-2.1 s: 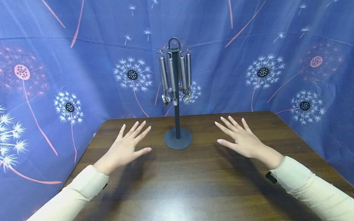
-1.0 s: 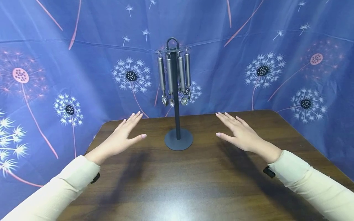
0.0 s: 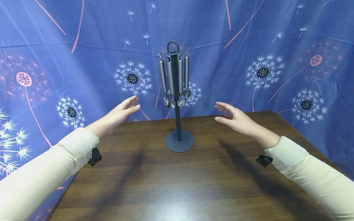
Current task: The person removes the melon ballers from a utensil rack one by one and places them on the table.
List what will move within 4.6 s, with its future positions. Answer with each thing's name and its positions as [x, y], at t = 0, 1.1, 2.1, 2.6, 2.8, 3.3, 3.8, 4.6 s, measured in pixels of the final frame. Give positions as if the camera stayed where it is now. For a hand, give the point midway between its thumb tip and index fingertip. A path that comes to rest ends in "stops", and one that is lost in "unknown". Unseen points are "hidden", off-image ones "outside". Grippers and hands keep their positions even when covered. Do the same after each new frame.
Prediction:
steel melon baller with oval scoop: [186, 77] [186, 77] [186, 77] [186, 77] [187, 77] [187, 77] [189, 77] [195, 77]
left hand: [140, 100] [146, 72] [154, 53] [159, 53] stops
right hand: [219, 110] [217, 95] [200, 76] [192, 74] [190, 74] [190, 75] [192, 74] [197, 75]

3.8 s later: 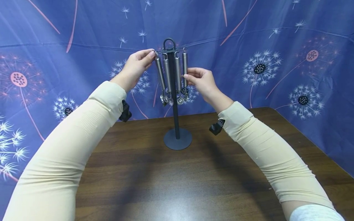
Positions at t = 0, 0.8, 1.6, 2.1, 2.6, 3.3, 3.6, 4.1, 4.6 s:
steel melon baller with oval scoop: [185, 74] [191, 74] [189, 89] [184, 100] [175, 116] [168, 132] [167, 136] [165, 143] [164, 147]
right hand: [188, 72] [193, 72] [191, 87] [186, 98] [177, 115] [169, 130] [168, 134] [167, 141] [165, 144]

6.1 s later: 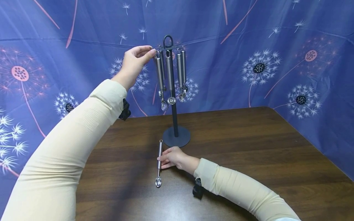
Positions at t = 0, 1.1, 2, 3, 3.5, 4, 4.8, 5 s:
steel melon baller with oval scoop: [159, 163] [158, 171] stops
right hand: [161, 159] [160, 165] [160, 167] [166, 162] [175, 144] [183, 119] [195, 82] [195, 76]

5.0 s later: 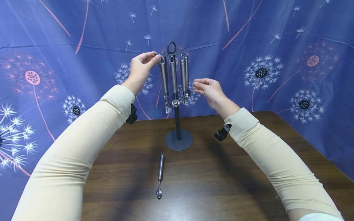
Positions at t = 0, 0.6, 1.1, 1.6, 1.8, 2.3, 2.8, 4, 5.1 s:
steel melon baller with round scoop: [186, 76] [187, 76] [189, 75] [192, 74] [194, 76] [195, 85] [196, 90] [199, 101] [199, 112]
right hand: [198, 80] [191, 70] [192, 70] [196, 69] [197, 71] [199, 80] [201, 85] [202, 96] [201, 108]

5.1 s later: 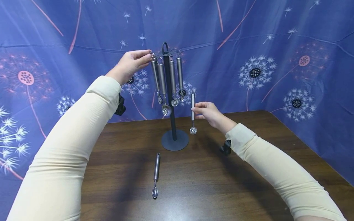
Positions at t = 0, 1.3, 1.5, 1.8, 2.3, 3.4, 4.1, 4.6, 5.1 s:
steel melon baller with round scoop: [193, 112] [179, 138] [177, 141] [174, 149] [171, 161] [167, 173] [165, 175] stops
right hand: [195, 108] [182, 132] [180, 135] [177, 143] [173, 156] [169, 168] [169, 168] [169, 167] [176, 156]

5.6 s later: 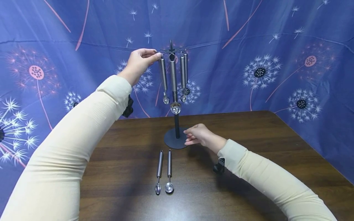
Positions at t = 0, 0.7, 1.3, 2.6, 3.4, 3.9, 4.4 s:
steel melon baller with small scoop: [186, 74] [186, 74] [187, 74] [192, 72] [194, 87] [195, 94] [195, 99]
right hand: [188, 133] [198, 94] [193, 70] [194, 67] [197, 82] [198, 88] [197, 95]

